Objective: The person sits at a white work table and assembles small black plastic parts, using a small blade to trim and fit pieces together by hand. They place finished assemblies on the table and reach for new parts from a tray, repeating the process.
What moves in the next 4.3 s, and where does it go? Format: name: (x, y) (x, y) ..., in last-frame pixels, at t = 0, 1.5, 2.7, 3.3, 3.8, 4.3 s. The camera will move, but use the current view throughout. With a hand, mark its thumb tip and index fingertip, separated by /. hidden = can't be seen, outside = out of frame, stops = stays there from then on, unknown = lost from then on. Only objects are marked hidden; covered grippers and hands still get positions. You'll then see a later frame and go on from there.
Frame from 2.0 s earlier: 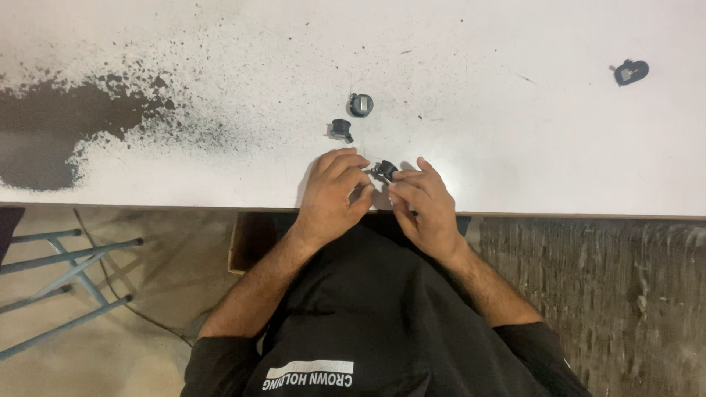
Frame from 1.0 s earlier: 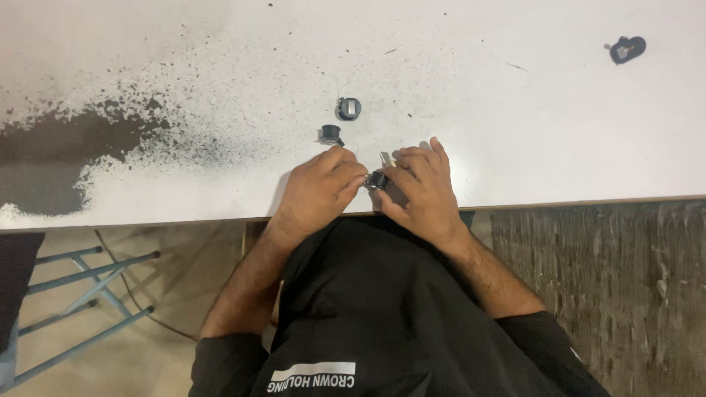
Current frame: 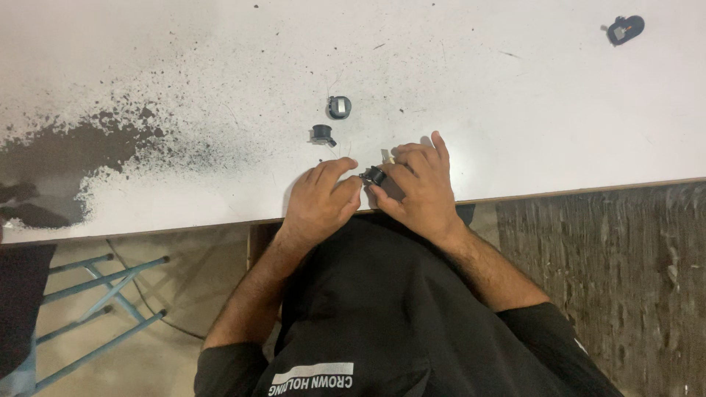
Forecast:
black plastic coil bobbin: (374, 176) (378, 180) (374, 176) (374, 176) (374, 176) (454, 136)
small blade with taped handle: (387, 158) (391, 200) (407, 190) (448, 122) stops
left hand: (355, 187)/(355, 180) (370, 186)/(362, 188) (339, 172)/(330, 167) (223, 173)/(154, 163) (234, 169)/(179, 155) (230, 173)/(192, 161)
right hand: (376, 191)/(384, 168) (386, 197)/(388, 192) (402, 192)/(406, 186) (435, 153)/(479, 115) (389, 184)/(397, 151) (439, 149)/(456, 124)

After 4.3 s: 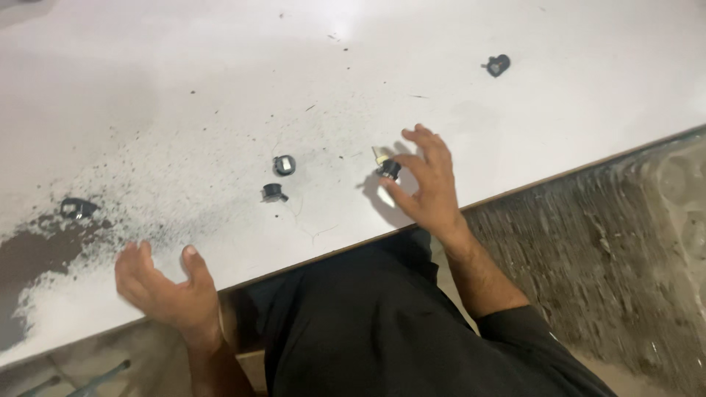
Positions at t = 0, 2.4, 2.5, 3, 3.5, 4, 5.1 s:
black plastic coil bobbin: (389, 170) (647, 38) (685, 13) hidden hidden hidden hidden
black plastic coil bobbin: (274, 193) (274, 193) (274, 193) (274, 193) (274, 193) (274, 193) (214, 235)
black oval plastic housing: (498, 66) (635, 19) outside hidden hidden hidden hidden
right hand: (381, 183)/(389, 160) (587, 37)/(621, 13) (584, 46)/(602, 30) (471, 133)/(475, 117) (378, 172)/(392, 142) (389, 164)/(394, 148) (385, 158)/(387, 147)

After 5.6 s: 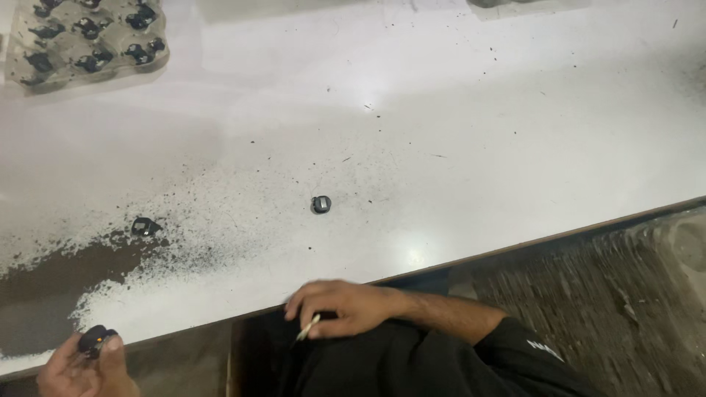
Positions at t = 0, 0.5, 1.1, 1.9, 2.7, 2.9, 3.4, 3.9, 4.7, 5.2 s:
black plastic coil bobbin: (96, 341) (355, 254) (346, 256) (346, 253) (351, 253) stops
small blade with taped handle: (309, 326) (394, 225) (382, 225) (362, 226) (359, 238) (369, 232) (365, 268) (364, 272) (364, 277) (366, 280)
left hand: (113, 334)/(80, 335) (358, 267)/(353, 246) (342, 270)/(336, 244) (345, 270)/(348, 251) (342, 269)/(337, 262) stops
right hand: (314, 331)/(310, 327) (395, 228)/(400, 218) (392, 236)/(385, 232) (363, 272)/(359, 235) (353, 269)/(360, 247) (365, 257)/(370, 243) (364, 273)/(368, 261) (361, 274)/(362, 265) (359, 279)/(360, 271) (362, 281)/(366, 275)

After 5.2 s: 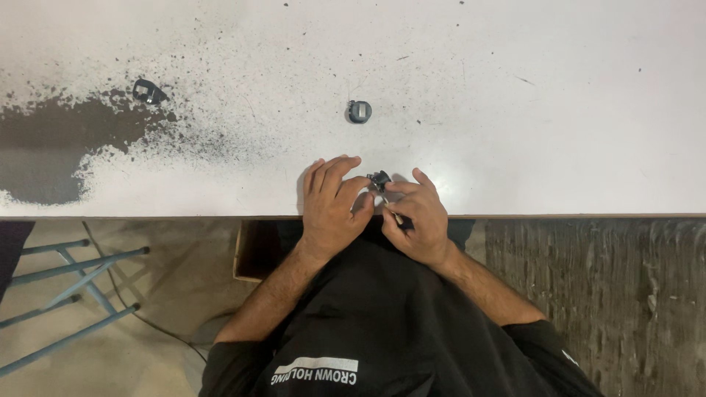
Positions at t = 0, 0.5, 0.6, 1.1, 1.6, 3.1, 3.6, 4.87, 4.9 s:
small blade with taped handle: (392, 211) (395, 211) (395, 211) (395, 210) (395, 207) (419, 161) (417, 161) (410, 179) (409, 180)
left hand: (369, 194)/(366, 181) (369, 188)/(366, 185) (369, 189)/(365, 186) (370, 191)/(368, 185) (371, 193)/(370, 187) (325, 203)/(335, 197) (325, 200)/(335, 197) (385, 219)/(403, 213) (384, 221)/(402, 214)
right hand: (386, 209)/(393, 205) (385, 207)/(388, 201) (386, 206)/(388, 201) (387, 205)/(389, 199) (387, 201)/(387, 197) (424, 174)/(423, 170) (422, 176)/(422, 170) (396, 221)/(399, 196) (396, 221)/(398, 197)

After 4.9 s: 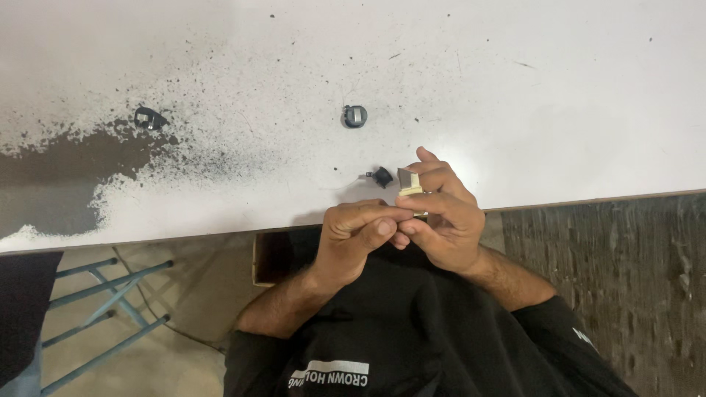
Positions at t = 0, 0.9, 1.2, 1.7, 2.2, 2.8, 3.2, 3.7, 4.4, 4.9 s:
small blade with taped handle: (409, 183) (416, 199) (414, 179) (390, 156) stops
left hand: (387, 226)/(406, 216) (380, 225)/(401, 233) (367, 240)/(375, 232) (367, 201)/(359, 163) (372, 184)/(370, 177) (371, 193)/(370, 186) (376, 177)/(373, 172) (361, 192)/(357, 187) (357, 190)/(353, 186) (364, 190)/(358, 184)
right hand: (399, 225)/(399, 201) (393, 238)/(400, 219) (403, 215)/(402, 197) (378, 194)/(387, 163) (383, 197)/(386, 170) stops

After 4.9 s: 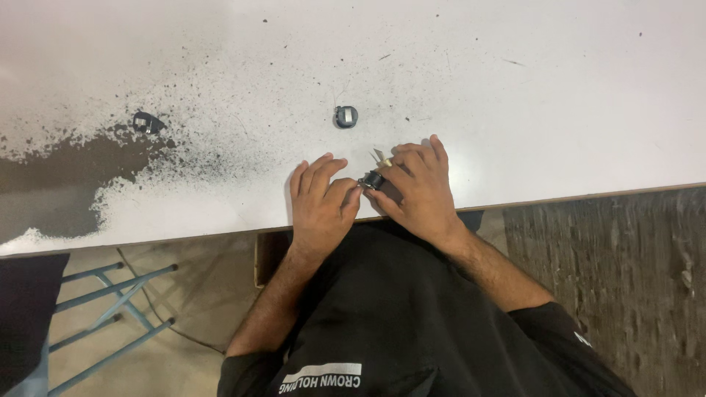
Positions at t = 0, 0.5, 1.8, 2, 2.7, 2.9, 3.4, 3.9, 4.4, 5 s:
small blade with taped handle: (381, 159) (377, 164) (380, 162) (379, 162) (375, 165) (376, 165) (380, 157) (393, 170) (387, 197) (387, 201)
right hand: (372, 196)/(380, 174) (375, 202)/(378, 174) (372, 199)/(380, 176) (374, 199)/(381, 176) (370, 203)/(375, 176) (372, 202)/(376, 177) (371, 203)/(376, 172) (393, 191)/(389, 185) (386, 200)/(386, 189) (387, 204)/(386, 196)

